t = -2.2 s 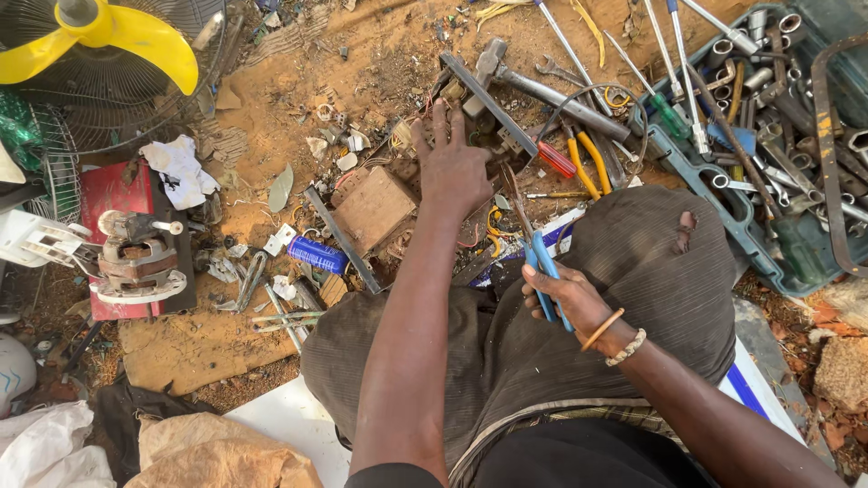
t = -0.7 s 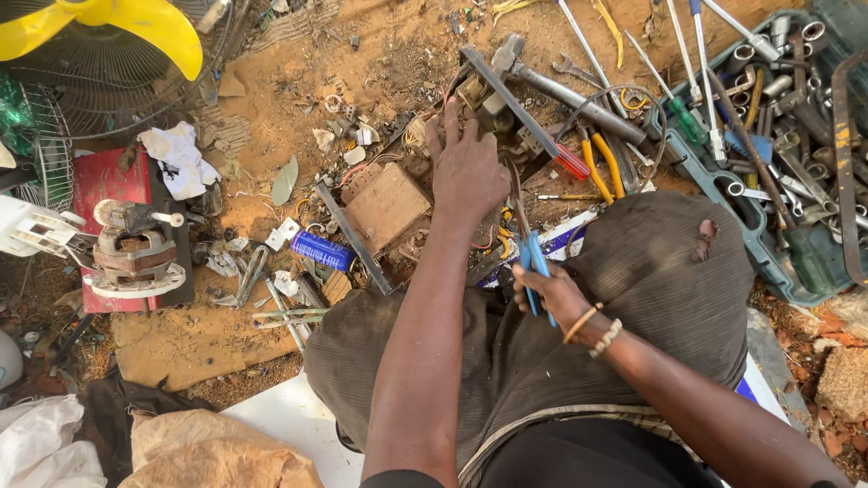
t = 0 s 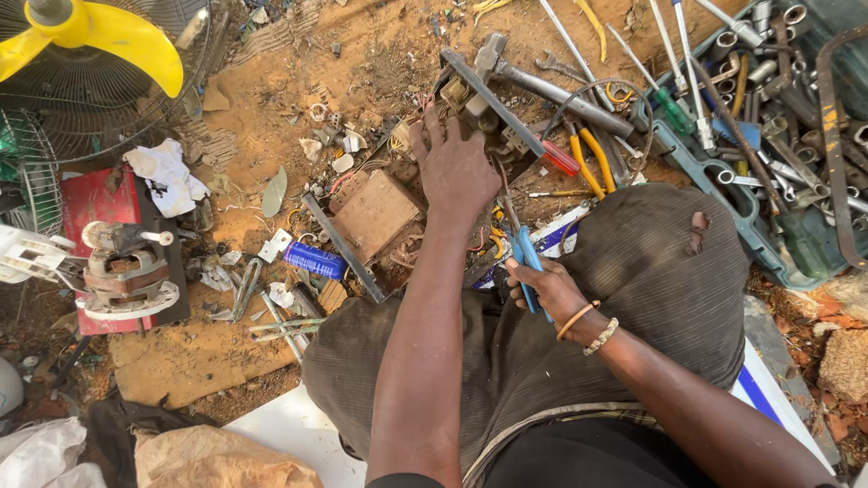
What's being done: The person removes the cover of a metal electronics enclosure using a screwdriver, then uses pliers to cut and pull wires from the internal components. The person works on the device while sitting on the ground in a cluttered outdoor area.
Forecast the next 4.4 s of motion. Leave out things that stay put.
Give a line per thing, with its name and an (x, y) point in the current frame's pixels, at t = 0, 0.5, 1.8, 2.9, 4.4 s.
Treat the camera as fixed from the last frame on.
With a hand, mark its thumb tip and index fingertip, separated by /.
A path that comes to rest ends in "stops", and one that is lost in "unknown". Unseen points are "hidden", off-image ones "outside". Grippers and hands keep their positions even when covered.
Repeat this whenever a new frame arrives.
blue-handled cutting pliers: (521, 240) (521, 245) (510, 238) (519, 250) (553, 257)
left hand: (476, 165)/(476, 145) (479, 165)/(482, 149) (471, 166)/(467, 154) (472, 146)/(467, 144) (430, 121)/(426, 117)
right hand: (512, 264)/(512, 275) (513, 271)/(512, 280) (504, 260)/(500, 275) (511, 278)/(518, 291) (560, 283)/(530, 297)

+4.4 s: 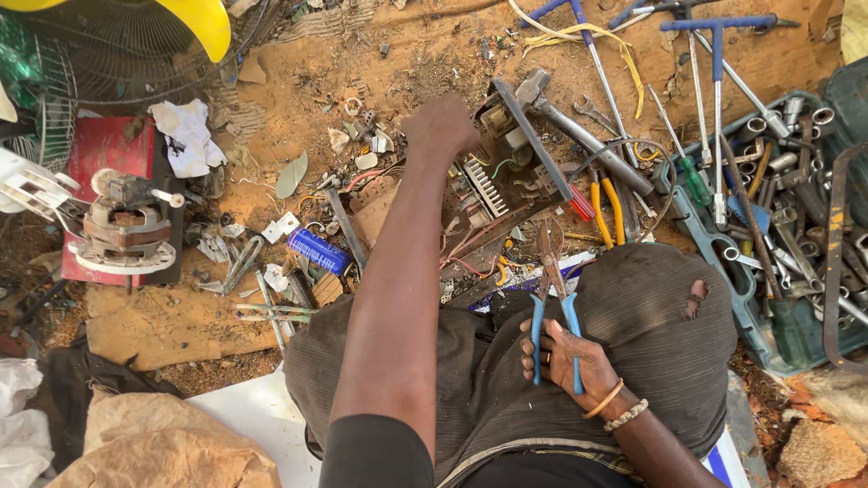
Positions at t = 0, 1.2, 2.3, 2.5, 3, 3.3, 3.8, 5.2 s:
blue-handled cutting pliers: (553, 296) (549, 303) (560, 300) (557, 295) (571, 301) (571, 299) (557, 289) (666, 324)
open metal electronics enclosure: (445, 203) (445, 203) (445, 203) (445, 203) (448, 195) (449, 193) (443, 205) (463, 190)
left hand: (461, 139)/(458, 135) (551, 237)/(546, 238) (525, 222)/(512, 213) (523, 204)/(511, 192) (532, 193)/(525, 182) (534, 209)/(529, 203) (507, 313)/(509, 295) (495, 133)/(486, 122)
right hand: (555, 322)/(523, 330) (551, 314)/(519, 320) (559, 317)/(521, 324) (556, 313)/(517, 317) (563, 317)/(522, 316) (563, 316)/(523, 316) (564, 308)/(528, 313) (646, 375)/(619, 343)

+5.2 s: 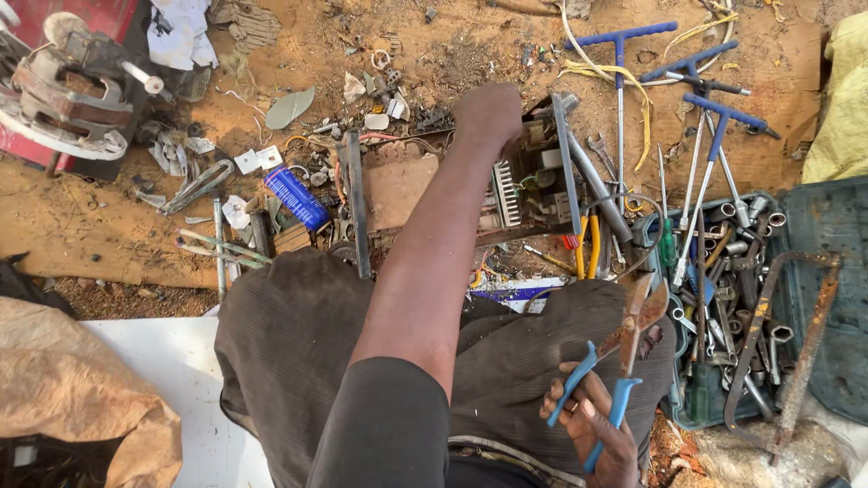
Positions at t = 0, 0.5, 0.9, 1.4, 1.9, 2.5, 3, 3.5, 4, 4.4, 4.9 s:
blue-handled cutting pliers: (616, 358) (671, 298) (657, 280) (649, 282) (683, 224) (599, 95) (563, 80) (596, 170) (546, 186) (538, 185) (573, 183)
open metal electronics enclosure: (461, 183) (471, 195) (475, 195) (460, 195) (463, 194) (475, 203) (482, 209) (455, 207) (413, 196) stops
left hand: (509, 138)/(503, 124) (512, 120)/(509, 130) (517, 141)/(516, 138) (511, 157)/(503, 149) (500, 143)/(506, 136) (520, 137)/(517, 134) (516, 139)/(520, 137) (501, 137)/(495, 140) (449, 152)/(440, 142) (441, 132)/(432, 126) (437, 137)/(433, 130)
right hand: (590, 400)/(566, 366) (625, 347)/(622, 304) (617, 313)/(630, 284) (618, 316)/(603, 288) (660, 276)/(733, 214) (660, 80)/(625, 23) (614, 80)/(583, 15) (571, 194)/(606, 166) (521, 217)/(526, 196) (521, 221)/(531, 189) (548, 210)/(546, 202)

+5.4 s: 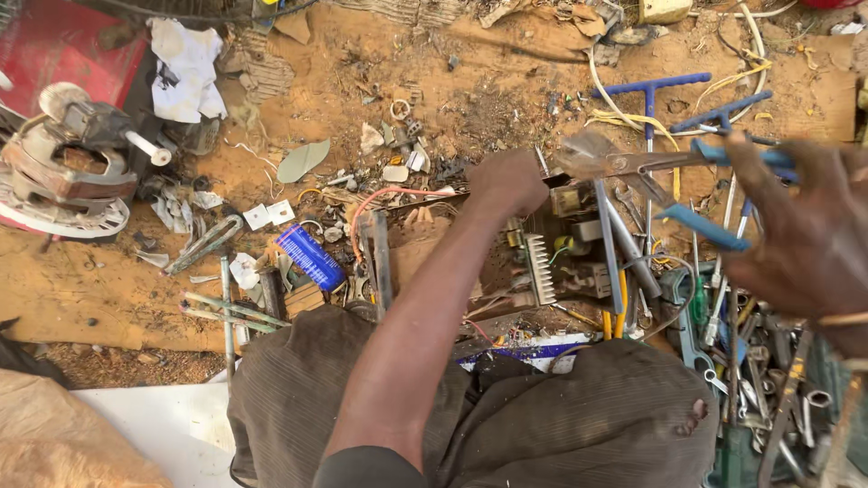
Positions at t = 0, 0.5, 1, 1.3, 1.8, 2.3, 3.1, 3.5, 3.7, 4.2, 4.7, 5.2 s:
blue-handled cutting pliers: (671, 179) (611, 148) (587, 147) (598, 152) (689, 104) (665, 332) (660, 332) (641, 342) (611, 353) (580, 346) (556, 293) (545, 278)
open metal electronics enclosure: (491, 255) (497, 260) (501, 261) (498, 262) (497, 262) (489, 252) (485, 252) (485, 252) (485, 252) (485, 252) (474, 251) (478, 252)
bunch of thin coloured wires: hidden hidden hidden hidden hidden hidden (522, 192) (519, 176) (518, 171) (526, 195) stops
left hand: (521, 197)/(522, 197) (550, 184)/(547, 185) (556, 180)/(550, 161) (558, 177)/(545, 148) (563, 164)/(553, 151) (529, 214)/(528, 186) (510, 198)/(527, 162) (514, 159)/(516, 163) (534, 149)/(508, 168) (513, 199)/(513, 185) (507, 200)/(500, 197) (516, 194)/(508, 193)
right hand: (717, 233)/(737, 141) (660, 155)/(652, 100) (610, 159)/(587, 108) (630, 145)/(644, 94) (742, 127)/(732, 70) (629, 358)/(633, 327) (637, 369)/(613, 328) (618, 381)/(603, 338) (605, 404)/(574, 360) (577, 407)/(554, 379) (565, 316)/(539, 334) (522, 319)/(528, 327)

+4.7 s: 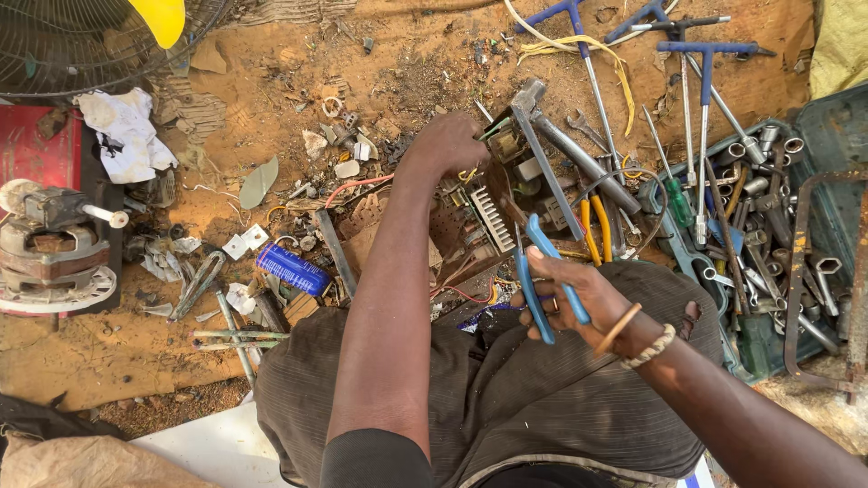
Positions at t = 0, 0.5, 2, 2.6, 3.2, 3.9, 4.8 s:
blue-handled cutting pliers: (526, 237) (519, 225) (528, 285) (520, 287) stops
bunch of thin coloured wires: (481, 142) (481, 145) (389, 130) (437, 152) (440, 140) (443, 156) (443, 156)
left hand: (468, 160)/(461, 159) (474, 152)/(466, 153) (400, 110)/(406, 116) (427, 146)/(424, 146) (433, 150)/(415, 143) (440, 142)/(443, 143) (437, 144)/(437, 146)
right hand: (538, 256)/(523, 280) (505, 270)/(518, 277) (540, 328)/(516, 312) (531, 330)/(507, 320) stops

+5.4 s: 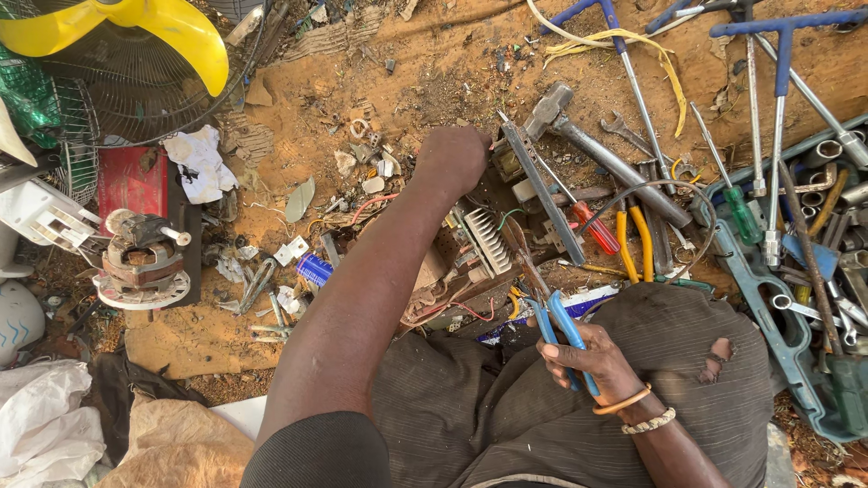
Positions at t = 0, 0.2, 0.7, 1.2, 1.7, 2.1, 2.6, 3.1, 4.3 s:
blue-handled cutting pliers: (545, 298) (547, 298) (548, 300) (548, 297) (548, 298) (548, 297) (565, 294) (618, 302) (523, 255)
open metal electronics enclosure: (448, 235) (448, 235) (448, 235) (448, 235) (448, 235) (448, 235) (448, 235) (448, 235) (468, 242)
bunch of thin coloured wires: (475, 165) (476, 164) (479, 164) (479, 164) (480, 166) (472, 144) (425, 133) (452, 196) (486, 172)
left hand: (471, 155)/(483, 153) (469, 164)/(477, 157) (468, 158)/(472, 155) (473, 156)/(485, 153) (473, 154)/(487, 149) (474, 155)/(456, 147) (442, 101)/(432, 108) (457, 196)/(466, 173) (489, 184)/(486, 179)
right hand: (549, 347)/(532, 330) (551, 349)/(532, 328) (549, 350)/(531, 332) (549, 346)/(532, 327) (551, 347)/(534, 327) (552, 347)/(534, 326) (567, 342)/(549, 319) (597, 362)/(594, 312) (521, 281)/(525, 284)

